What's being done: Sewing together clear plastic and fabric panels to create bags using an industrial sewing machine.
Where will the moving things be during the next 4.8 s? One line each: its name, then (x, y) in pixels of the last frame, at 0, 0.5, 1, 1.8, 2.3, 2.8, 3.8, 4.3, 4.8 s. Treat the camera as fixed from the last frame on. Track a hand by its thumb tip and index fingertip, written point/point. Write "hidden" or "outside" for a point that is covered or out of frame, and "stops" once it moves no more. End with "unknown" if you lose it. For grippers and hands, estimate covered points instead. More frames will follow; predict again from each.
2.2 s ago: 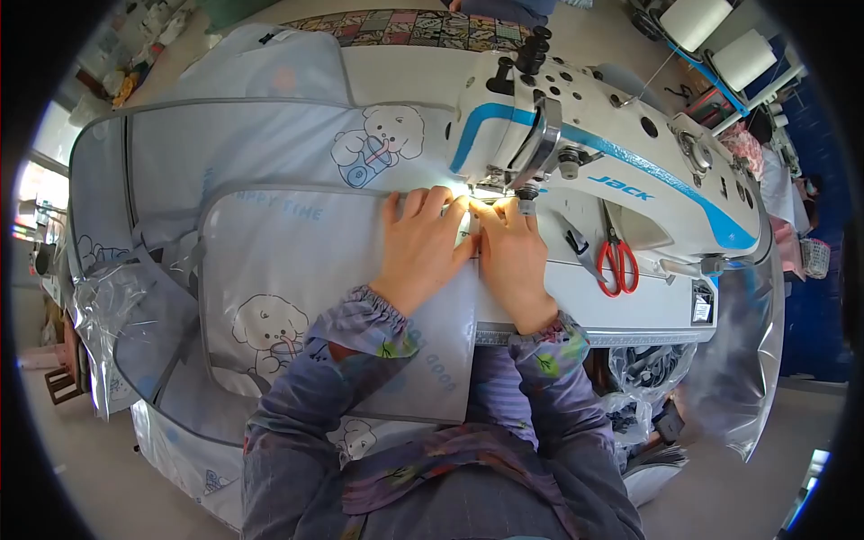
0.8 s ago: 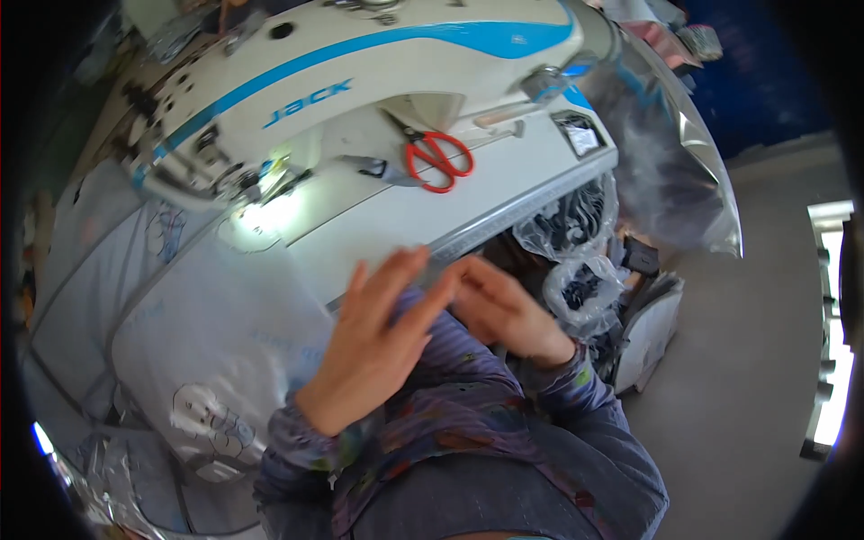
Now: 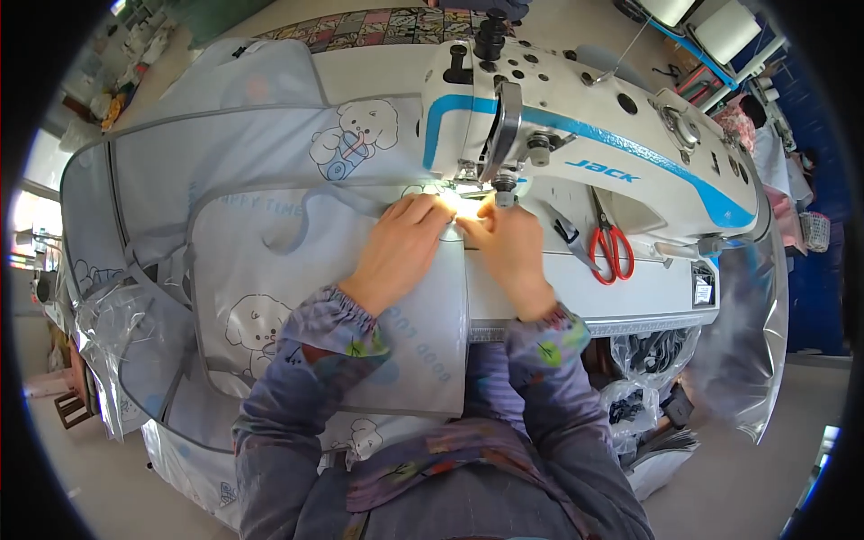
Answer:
gray puppy-print fabric and clear plastic cover: (263, 250) (264, 251) (266, 248) (220, 314) (247, 257) (256, 231) (254, 219) (186, 230) (192, 240)
long gray strap: (337, 194) (330, 216) (334, 201) (303, 215) (303, 215) (303, 215) (303, 215) (367, 74) (390, 97)
left hand: (438, 233)/(449, 212) (440, 235)/(453, 212) (440, 217)/(449, 201) (219, 344)/(232, 354) (177, 319)/(186, 335) (127, 283)/(135, 306) (125, 208)/(124, 235) (339, 71)/(353, 45) (351, 120)/(345, 124)
right hand: (464, 220)/(482, 218) (474, 216)/(469, 204) (476, 220)/(477, 215) (477, 273)/(454, 242) (450, 294)/(438, 263) (447, 295)/(444, 258) (447, 278)/(437, 250) (449, 270)/(435, 240) (459, 261)/(452, 231)

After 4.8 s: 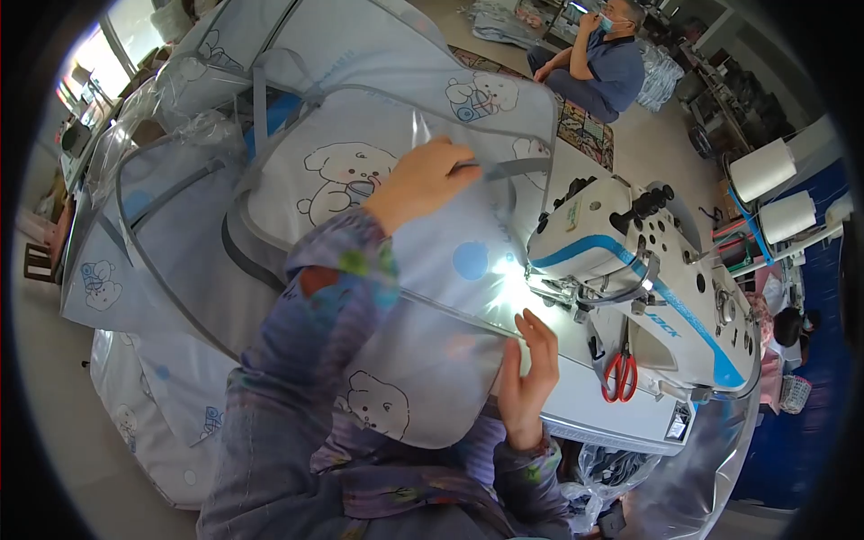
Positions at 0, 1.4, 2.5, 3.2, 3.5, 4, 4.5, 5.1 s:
gray puppy-print fabric and clear plastic cover: (297, 216) (329, 228) (331, 223) (339, 217) (336, 201) (342, 206) (333, 204) (327, 207)
long gray strap: (506, 169) (494, 245) (505, 228) (511, 214) (516, 197) (527, 194) (527, 194) hidden
left hand: (470, 174)/(459, 172) (491, 321)/(508, 313) (499, 306)/(513, 298) (509, 299)/(512, 286) (510, 288)/(516, 268) (373, 369)/(409, 356) (405, 322)/(428, 311) (457, 330)/(484, 311)
right hand: (509, 343)/(515, 315) (529, 319)/(531, 321) (526, 311)/(523, 297) (529, 317)/(522, 296) stops

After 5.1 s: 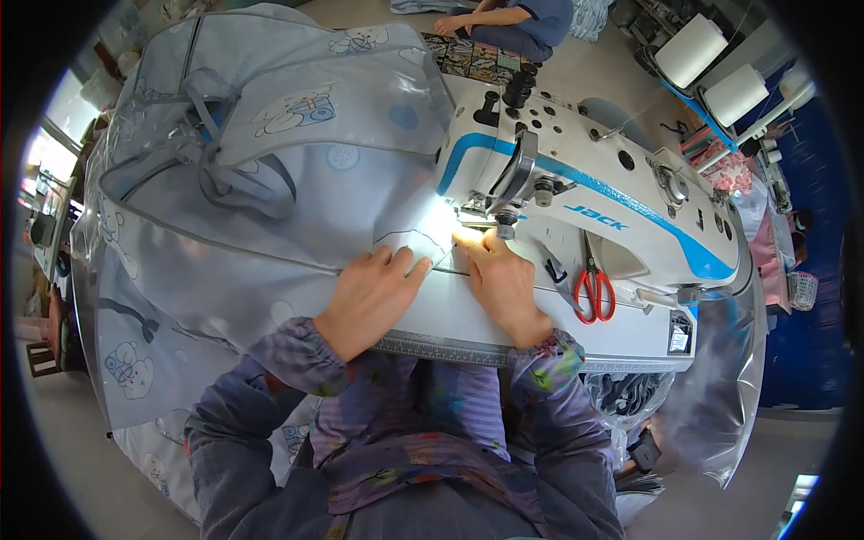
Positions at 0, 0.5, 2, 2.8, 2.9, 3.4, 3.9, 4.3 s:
gray puppy-print fabric and clear plastic cover: (257, 209) (254, 222) (275, 261) (274, 242) (271, 247) (271, 267) (272, 274) (263, 245)
left hand: (401, 286)/(423, 261) (434, 267)/(435, 262) (447, 283)/(447, 272) (417, 217)/(430, 209) (423, 213)/(444, 205) (258, 347)/(265, 340) (174, 346)/(189, 351) (156, 304)/(171, 317)
right hand: (474, 259)/(457, 239) (374, 393)/(364, 370) (471, 265)/(462, 230) (447, 274)/(456, 240) (448, 279)/(458, 243) (461, 265)/(458, 237) (462, 272)/(456, 244) (454, 288)/(454, 252)

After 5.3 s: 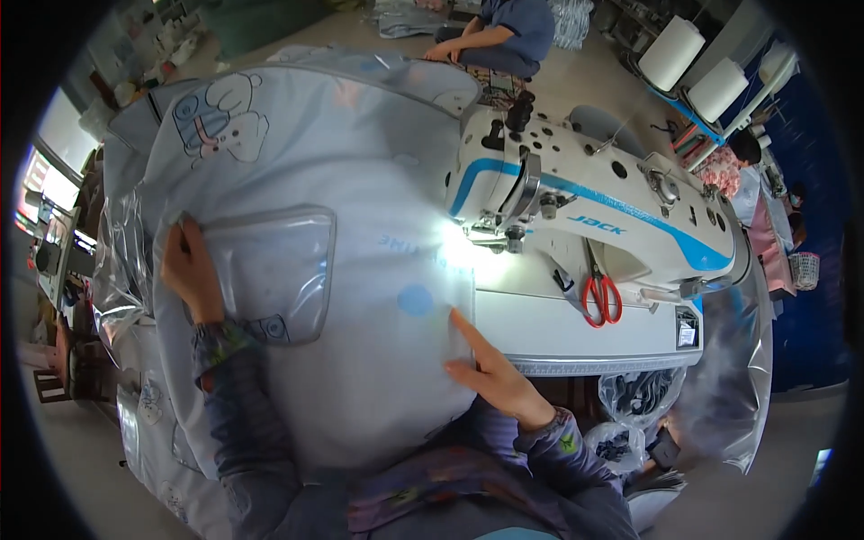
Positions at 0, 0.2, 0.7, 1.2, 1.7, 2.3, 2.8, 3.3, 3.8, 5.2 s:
gray puppy-print fabric and clear plastic cover: (290, 256) (297, 251) (306, 234) (289, 288) (289, 288) (289, 288) (289, 288) (289, 288) (289, 288) (301, 256)
short gray strap with black buckle: (563, 282) (563, 282) (563, 282) (563, 282) (506, 302) (478, 304) (474, 321) (471, 321) (465, 311) (466, 363)
left hand: (186, 216)/(189, 230) (191, 201)/(192, 211) (212, 143)/(209, 161) (284, 213)/(279, 198) (508, 318)/(501, 298) (474, 312)/(474, 303) (467, 338)/(472, 324) (471, 338)/(469, 325) (464, 321)/(459, 316) (467, 359)/(455, 354)
right hand: (449, 369)/(455, 313) (449, 387)/(455, 331) (438, 389)/(448, 335) (565, 286)/(575, 273) (517, 302)/(513, 304) (504, 316)/(502, 309) (500, 318)/(509, 317) (484, 323)/(498, 316) (480, 313)/(495, 290) (483, 374)/(487, 377)

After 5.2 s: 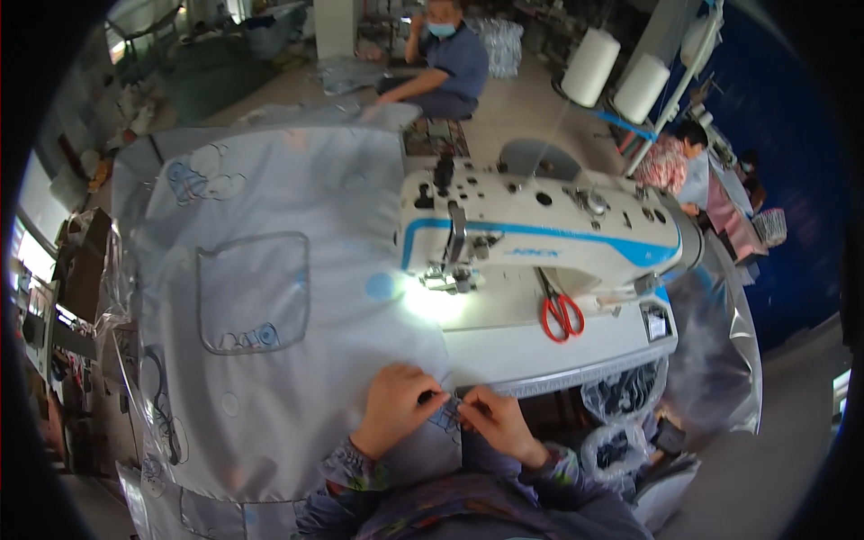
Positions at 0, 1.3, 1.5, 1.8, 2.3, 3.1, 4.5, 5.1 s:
gray puppy-print fabric and clear plastic cover: (277, 324) (264, 313) (267, 308) (267, 299) (256, 310) (272, 338) (273, 325) (277, 321)
short gray strap with black buckle: (443, 400) (432, 432) (415, 435) (387, 442) (402, 451) (413, 314) (413, 281) (386, 257)
left hand: (444, 396)/(431, 393) (182, 361)/(151, 355) (180, 358)/(170, 356) (165, 315)/(160, 317) (262, 339)/(251, 318) (405, 312)/(404, 303) (421, 315)/(416, 304) (342, 451)/(365, 437)
right hand: (462, 407)/(466, 409) (461, 437)/(461, 436) (445, 440)/(445, 439) (418, 444)/(419, 443) (430, 442)/(433, 434) (428, 316)/(435, 326) (448, 317)/(446, 302) (431, 343)/(424, 306)

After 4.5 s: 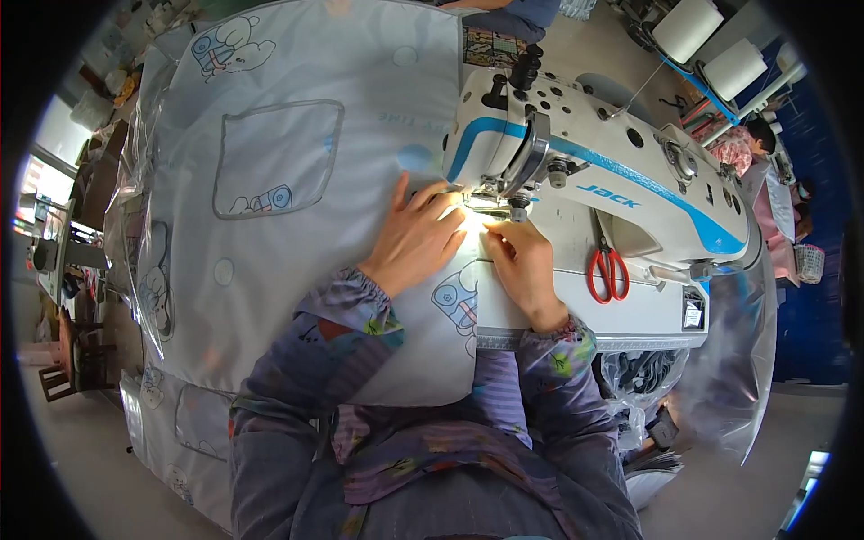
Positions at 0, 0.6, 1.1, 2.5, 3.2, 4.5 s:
gray puppy-print fabric and clear plastic cover: (283, 229) (289, 224) (289, 214) (293, 216) (284, 204) (267, 287)
short gray strap with black buckle: (456, 197) (429, 166) stops
left hand: (459, 237)/(455, 224) (344, 378)/(371, 365) (352, 338)/(378, 326) (433, 279)/(438, 261) (149, 208)/(146, 205) (472, 293)/(466, 246)
right hand: (488, 245)/(488, 227) (464, 271)/(464, 227) (467, 271)/(465, 228) (475, 259)/(462, 230) (428, 394)/(413, 366) (425, 454)/(411, 446)

